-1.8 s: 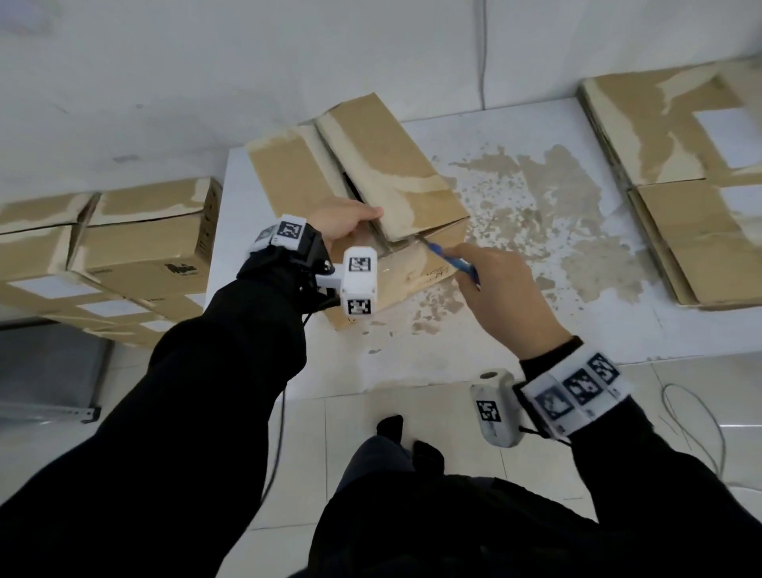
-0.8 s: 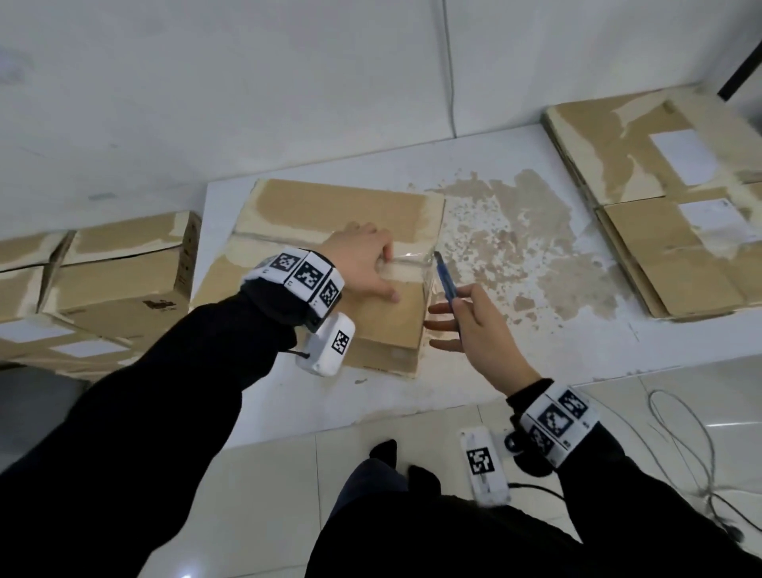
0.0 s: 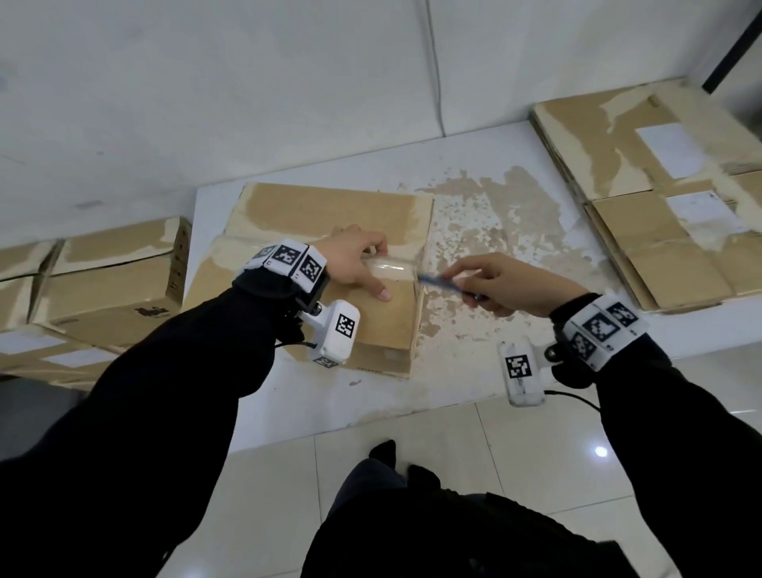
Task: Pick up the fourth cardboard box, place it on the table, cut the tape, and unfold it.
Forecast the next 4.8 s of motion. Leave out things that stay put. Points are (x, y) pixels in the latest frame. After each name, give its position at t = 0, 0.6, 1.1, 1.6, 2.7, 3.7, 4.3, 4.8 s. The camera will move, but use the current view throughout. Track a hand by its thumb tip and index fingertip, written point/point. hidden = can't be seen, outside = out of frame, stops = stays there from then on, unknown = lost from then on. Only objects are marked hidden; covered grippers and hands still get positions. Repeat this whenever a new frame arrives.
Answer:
cardboard box with PICO logo and white labels: (319, 272) (318, 270) (318, 269) (316, 264) (320, 280) (302, 277) (269, 240) (272, 261)
blue utility knife: (443, 284) (450, 277) (450, 277) (533, 250) (509, 311) stops
left hand: (389, 297)/(383, 263) (391, 263)/(376, 281) (381, 246)/(382, 255) (376, 244)/(379, 253) (284, 376)/(301, 325) (214, 356)/(196, 261) (297, 247)/(252, 103) (374, 223)/(346, 180)
right hand: (456, 282)/(437, 286) (462, 284)/(445, 275) (463, 284)/(446, 274) (538, 263)/(529, 243) (390, 196)/(405, 173) (397, 271)/(441, 263) (370, 346)/(408, 311) (347, 353)/(372, 335)

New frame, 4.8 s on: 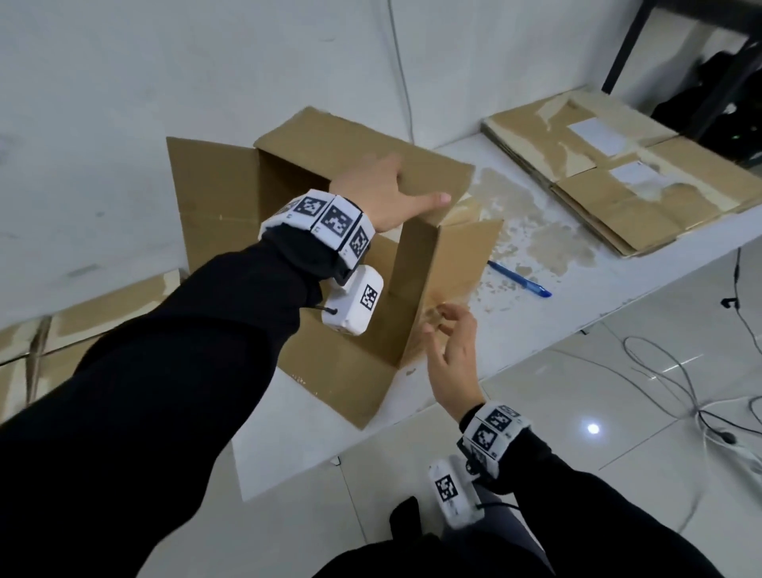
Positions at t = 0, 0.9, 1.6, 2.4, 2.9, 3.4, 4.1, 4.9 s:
cardboard box with PICO logo and white labels: (345, 256) (413, 234) (394, 222) (400, 244) (381, 249) (410, 222) (372, 272) (367, 269)
left hand: (447, 196)/(398, 176) (419, 253)/(390, 189) (442, 166)/(401, 129) (454, 263)/(398, 199) (453, 272)/(399, 212) (430, 225)/(389, 182) (412, 283)/(396, 249) (341, 258)/(334, 253)
right hand: (424, 325)/(438, 307) (481, 176)/(477, 180) (434, 210)/(400, 212) (446, 208)/(433, 196) (440, 168)/(439, 173) (528, 222)/(478, 227) (456, 280)/(462, 253) (383, 252)/(387, 228)

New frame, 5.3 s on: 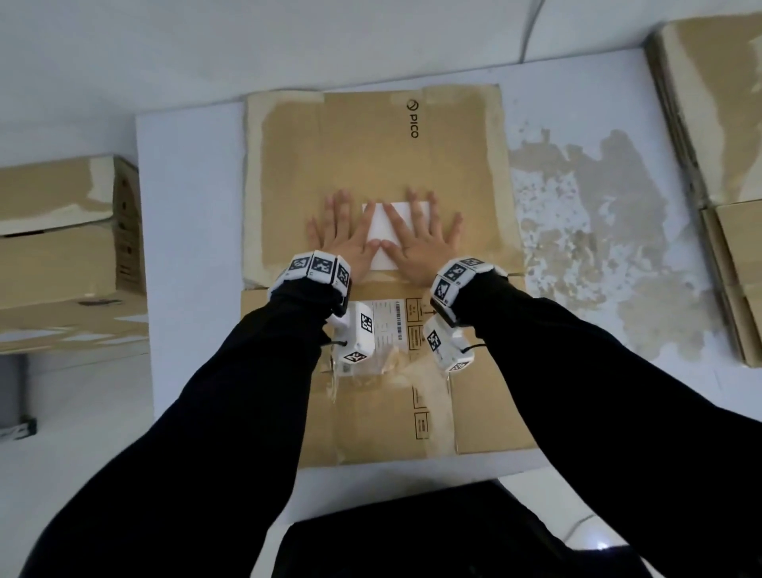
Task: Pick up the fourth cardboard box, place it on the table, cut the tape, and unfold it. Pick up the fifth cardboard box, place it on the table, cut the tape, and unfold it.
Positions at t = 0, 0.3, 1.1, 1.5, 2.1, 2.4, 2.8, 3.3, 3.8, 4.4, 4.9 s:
cardboard box with PICO logo and white labels: (383, 274) (386, 276) (431, 304) (732, 229) outside outside outside outside stops
left hand: (377, 238)/(368, 199) (344, 255)/(314, 215) (278, 282)/(262, 312) (565, 189)/(553, 220) (726, 176)/(703, 189) (715, 191)/(685, 168) (745, 284)/(717, 255) outside outside outside outside
right hand: (379, 240)/(386, 204) (434, 236)/(440, 205) (567, 260)/(569, 256) outside outside outside outside (627, 550)/(604, 541) (430, 498)/(431, 495) outside (136, 379)/(134, 390)

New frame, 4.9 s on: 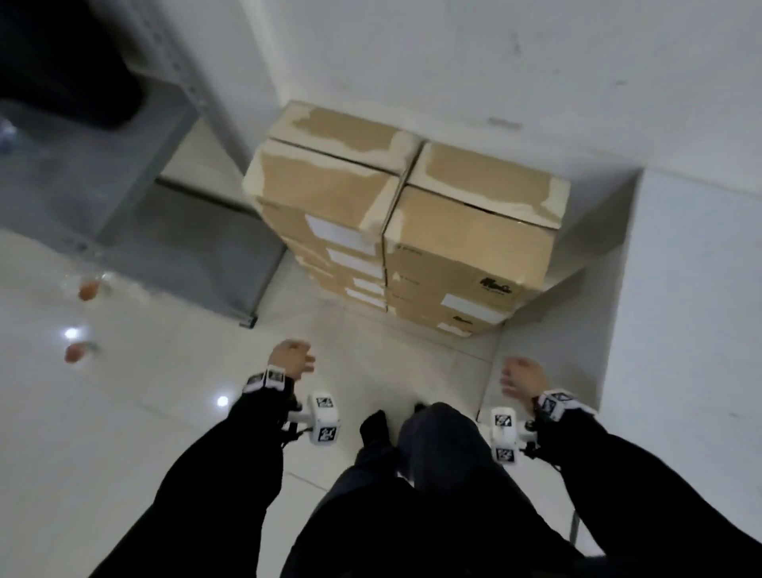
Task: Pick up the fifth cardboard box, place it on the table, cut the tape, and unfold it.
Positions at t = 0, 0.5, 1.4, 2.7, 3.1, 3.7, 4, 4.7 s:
taped brown cardboard box: (476, 226) (479, 220) (519, 212) outside outside outside outside outside
left hand: (305, 348)/(312, 351) (436, 178)/(419, 171) (441, 147)/(430, 148) outside outside outside outside outside
right hand: (510, 367)/(503, 375) (549, 214)/(551, 233) (655, 219)/(633, 225) outside outside outside outside outside

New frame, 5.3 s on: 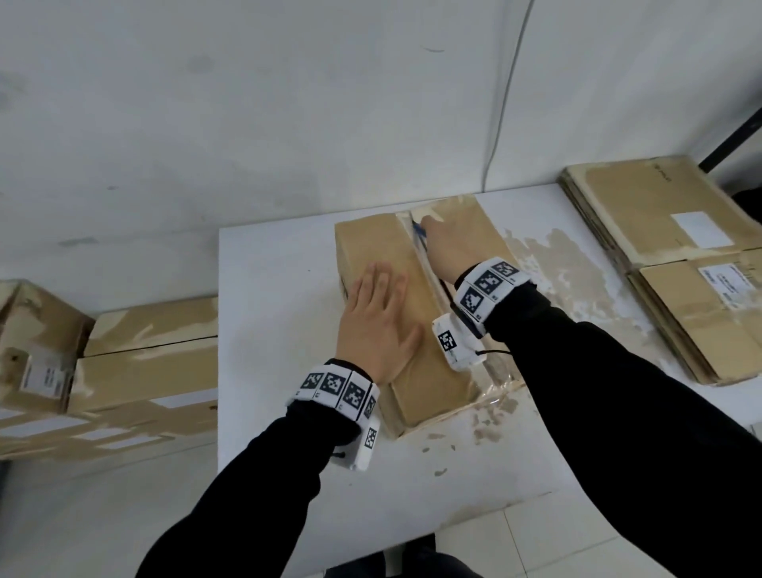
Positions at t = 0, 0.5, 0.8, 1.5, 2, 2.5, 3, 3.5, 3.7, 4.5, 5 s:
taped brown cardboard box: (423, 310) (428, 301) (444, 312) (451, 311) (450, 309) (452, 313) (455, 309) (480, 310) (484, 316) (467, 351) (480, 361)
blue utility knife: (419, 231) (455, 300) (514, 399) (519, 412) (535, 400) (515, 473) (531, 423) (564, 409) (583, 388) (625, 369) (606, 358)
left hand: (425, 321)/(402, 274) (419, 319)/(400, 270) (425, 323)/(416, 289) (471, 349)/(462, 332) (472, 350)/(463, 329) (477, 346)/(464, 323) (480, 324)/(454, 337) (494, 316)/(482, 327) (500, 308)/(485, 320) (513, 360)/(483, 340) (557, 384)/(514, 355)
right hand: (428, 224)/(431, 235) (479, 297)/(458, 297) (544, 410)/(510, 386) (545, 425)/(519, 391) (565, 423)/(539, 388) (535, 465)/(503, 451) (543, 431)/(523, 414) (568, 423)/(554, 399) (583, 402)/(566, 383) (619, 366)/(606, 380) (614, 352)/(590, 349)

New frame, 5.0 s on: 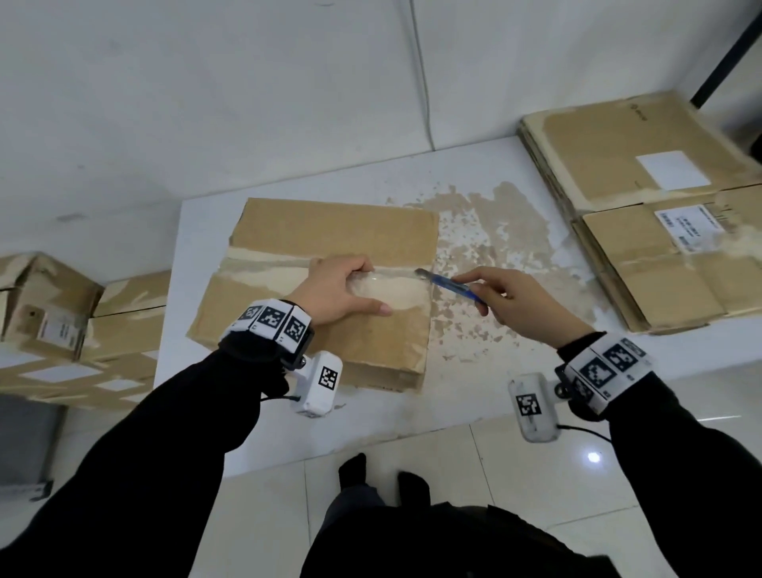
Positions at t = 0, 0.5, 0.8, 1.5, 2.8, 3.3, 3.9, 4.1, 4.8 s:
taped brown cardboard box: (324, 288) (338, 290) (337, 290) (349, 281) (349, 285) (347, 292) (338, 271) (326, 283) (323, 224)
blue utility knife: (452, 286) (468, 303) (467, 315) (470, 314) (510, 351) stops
left hand: (395, 309)/(370, 286) (398, 320)/(381, 292) (399, 330)/(382, 297) (401, 273)/(389, 293) (364, 237)/(353, 259) (301, 393)/(317, 336) (324, 361)/(322, 326) (312, 371)/(306, 305) (227, 261)/(237, 242)
right hand: (473, 283)/(451, 282) (483, 291)/(462, 299) (484, 306)/(463, 314) (492, 324)/(476, 318) (491, 311)/(484, 303) (442, 211)/(446, 174) (335, 277)/(364, 275) (417, 239)/(454, 264) (405, 315)/(443, 280)

